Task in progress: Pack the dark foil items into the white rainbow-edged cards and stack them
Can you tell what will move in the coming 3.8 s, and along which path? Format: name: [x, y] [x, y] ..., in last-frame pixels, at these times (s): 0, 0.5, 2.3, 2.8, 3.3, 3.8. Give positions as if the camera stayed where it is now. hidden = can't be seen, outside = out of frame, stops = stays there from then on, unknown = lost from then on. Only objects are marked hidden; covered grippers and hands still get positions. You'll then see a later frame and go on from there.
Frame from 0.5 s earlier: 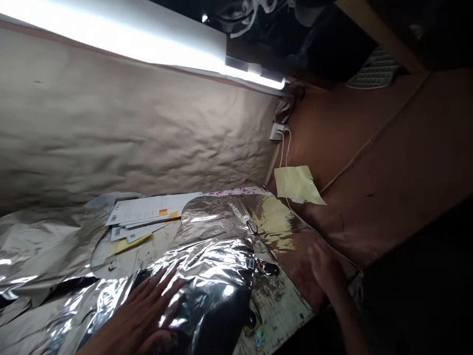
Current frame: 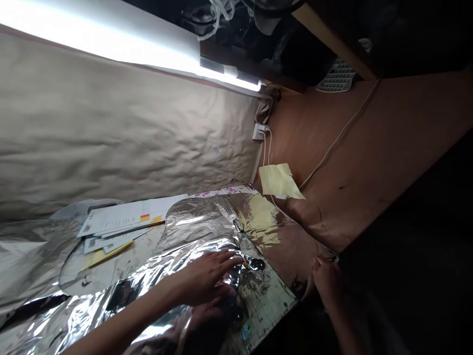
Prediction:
large silver foil balloon: [133, 296] hidden [137, 308] [121, 332] [119, 349] [127, 348]

